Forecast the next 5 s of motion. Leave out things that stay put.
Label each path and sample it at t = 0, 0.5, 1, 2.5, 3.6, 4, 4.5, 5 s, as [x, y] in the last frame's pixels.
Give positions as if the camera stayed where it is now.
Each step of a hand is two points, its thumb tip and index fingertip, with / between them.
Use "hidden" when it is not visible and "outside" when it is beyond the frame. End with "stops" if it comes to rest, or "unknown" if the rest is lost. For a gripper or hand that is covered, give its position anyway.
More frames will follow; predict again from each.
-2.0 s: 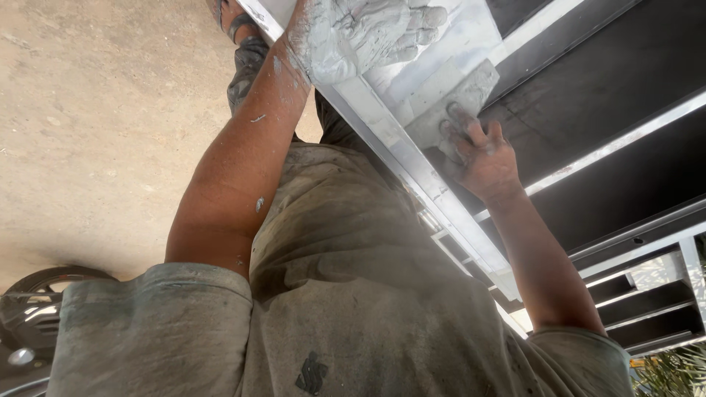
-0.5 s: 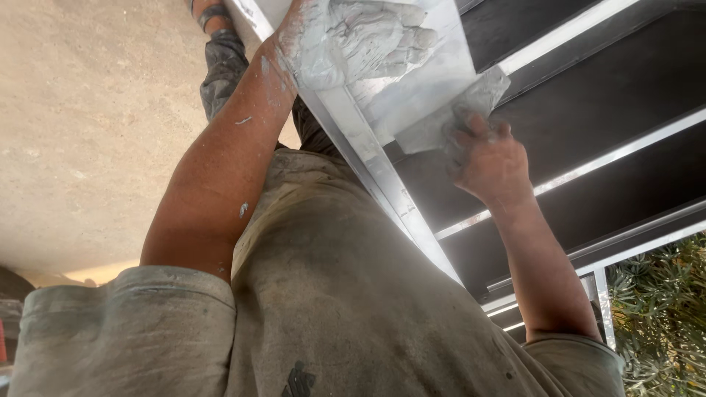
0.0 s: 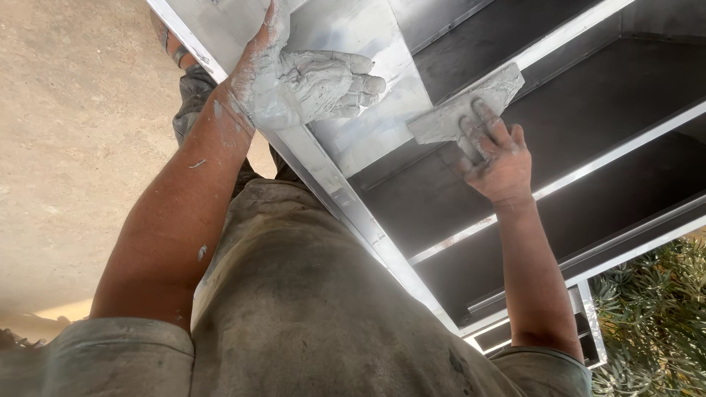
T-shaped putty scraper: [471, 112] [471, 118] [532, 130] [536, 173] [659, 50] outside outside outside
left hand: outside/[335, 30] [265, 7]/[347, 68] outside/[363, 69] outside outside outside outside outside
right hand: [464, 155]/[463, 123] [460, 163]/[459, 133] [525, 159]/[536, 111] [533, 225]/[544, 160] [643, 78]/[646, 38] outside outside outside

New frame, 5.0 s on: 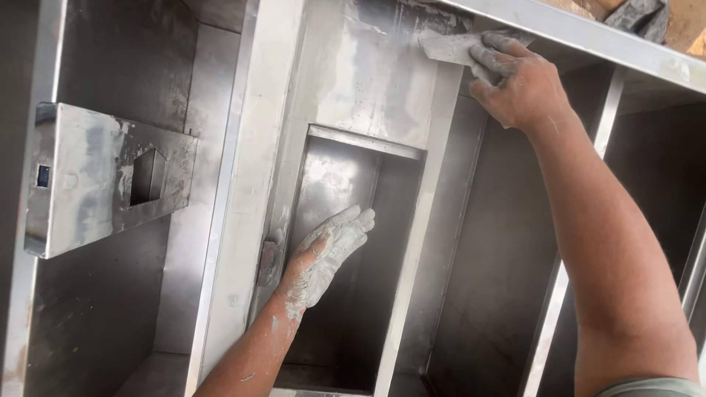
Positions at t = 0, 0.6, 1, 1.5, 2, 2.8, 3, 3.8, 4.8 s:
T-shaped putty scraper: [480, 55] [451, 144] [436, 304] [414, 252] [439, 334] [469, 123] [519, 158] [462, 95] [491, 127]
left hand: [329, 232]/[359, 209] [317, 221]/[353, 195] [309, 216]/[342, 185] [308, 218]/[342, 186] [289, 248]/[364, 218] [294, 229]/[353, 207] [293, 227]/[352, 202] [303, 227]/[352, 203] [295, 223]/[347, 196]
right hand: [481, 91]/[484, 58] [456, 165]/[455, 141] [446, 349]/[431, 290] [429, 289]/[405, 252] [442, 369]/[422, 339] [489, 157]/[467, 138] [538, 184]/[506, 169] [445, 122]/[464, 81] [498, 156]/[494, 127]

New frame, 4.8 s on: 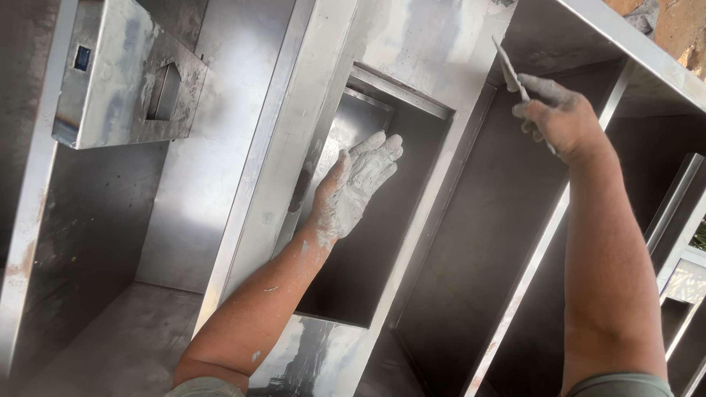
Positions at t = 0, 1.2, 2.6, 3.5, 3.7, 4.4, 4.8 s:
T-shaped putty scraper: [516, 85] [458, 126] [456, 221] [439, 225] [410, 240] [504, 2] [468, 160]
left hand: [341, 152]/[382, 135] [347, 152]/[383, 134] [342, 154]/[381, 135] [342, 158]/[381, 138] [366, 194]/[428, 193] [365, 163]/[409, 153] [346, 151]/[391, 137]
right hand: [520, 112]/[517, 86] [443, 151]/[459, 125] [462, 251]/[450, 214] [451, 251]/[457, 211] [434, 268]/[425, 236] [494, 22]/outside [469, 180]/[471, 153]

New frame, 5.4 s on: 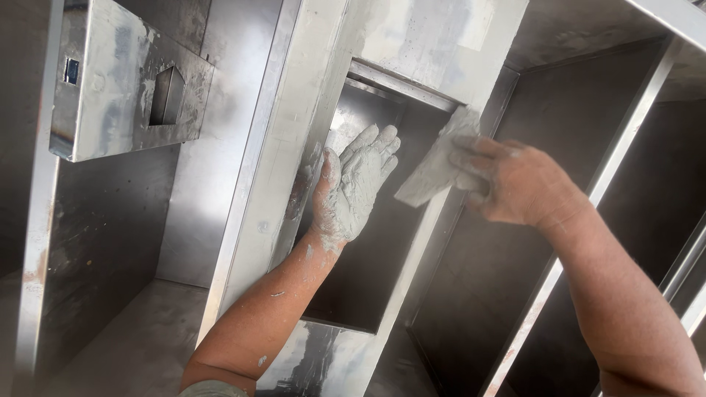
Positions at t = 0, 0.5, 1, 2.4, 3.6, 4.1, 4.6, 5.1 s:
T-shaped putty scraper: [445, 163] [435, 263] [476, 155] outside [333, 355] outside outside outside
left hand: [324, 153]/[376, 128] [334, 159]/[408, 148] [326, 152]/[394, 133] [398, 316]/[388, 278] outside/[300, 384] outside outside outside
right hand: [467, 198]/[446, 155] [444, 292]/[431, 269] [489, 189]/[482, 149] outside/[416, 384] [500, 167]/[476, 135] outside outside outside

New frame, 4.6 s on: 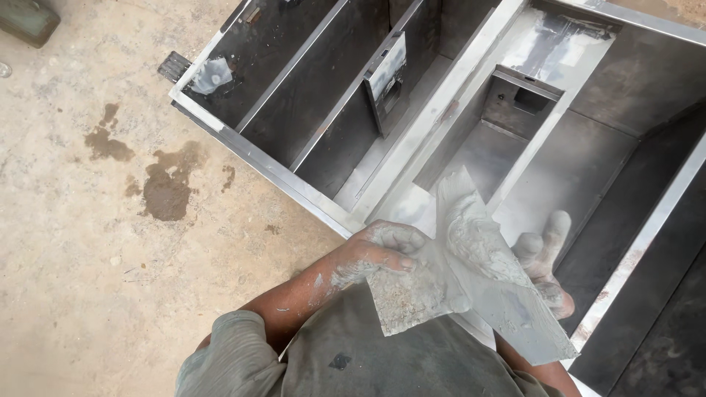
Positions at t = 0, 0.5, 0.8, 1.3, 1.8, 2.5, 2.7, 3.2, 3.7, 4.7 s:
T-shaped putty scraper: [469, 270] [240, 225] [285, 210] [201, 162] [23, 185] outside outside outside outside outside
left hand: [406, 263]/[426, 247] [224, 262]/[229, 246] [196, 241]/[200, 237] [136, 216]/[135, 222] [21, 175]/[113, 175] [35, 365]/[118, 391] outside outside outside outside
right hand: [538, 305]/[538, 223] [246, 258]/[250, 230] [276, 223]/[284, 209] [208, 188]/[188, 184] [63, 238]/[21, 213] outside outside outside outside outside

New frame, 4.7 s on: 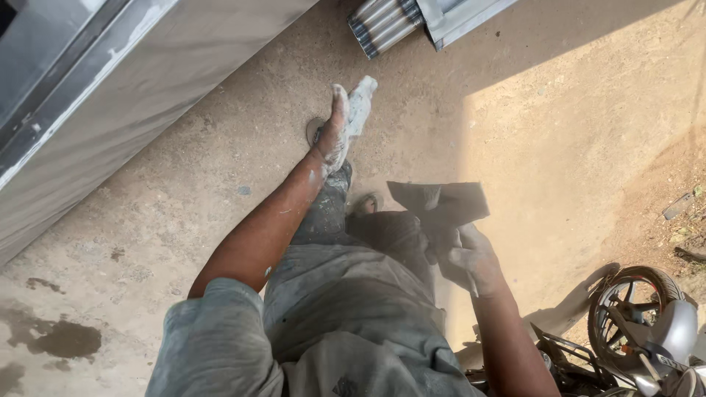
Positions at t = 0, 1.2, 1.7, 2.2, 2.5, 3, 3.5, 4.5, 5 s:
T-shaped putty scraper: [441, 212] [465, 53] [455, 62] [495, 1] [525, 5] outside outside [422, 43] outside
left hand: [334, 89]/[369, 82] [371, 110]/[403, 110] [368, 117]/[399, 118] [375, 118]/[407, 117] [387, 115]/[419, 117] [414, 89]/[441, 95] [408, 60]/[432, 82] [313, 29]/[350, 65] [380, 76]/[406, 53]
right hand: [447, 256]/[437, 233] [461, 72]/[457, 55] [452, 75]/[448, 62] [497, 30]/[490, 18] [524, 24]/[518, 12] outside outside [416, 65]/[422, 49] outside

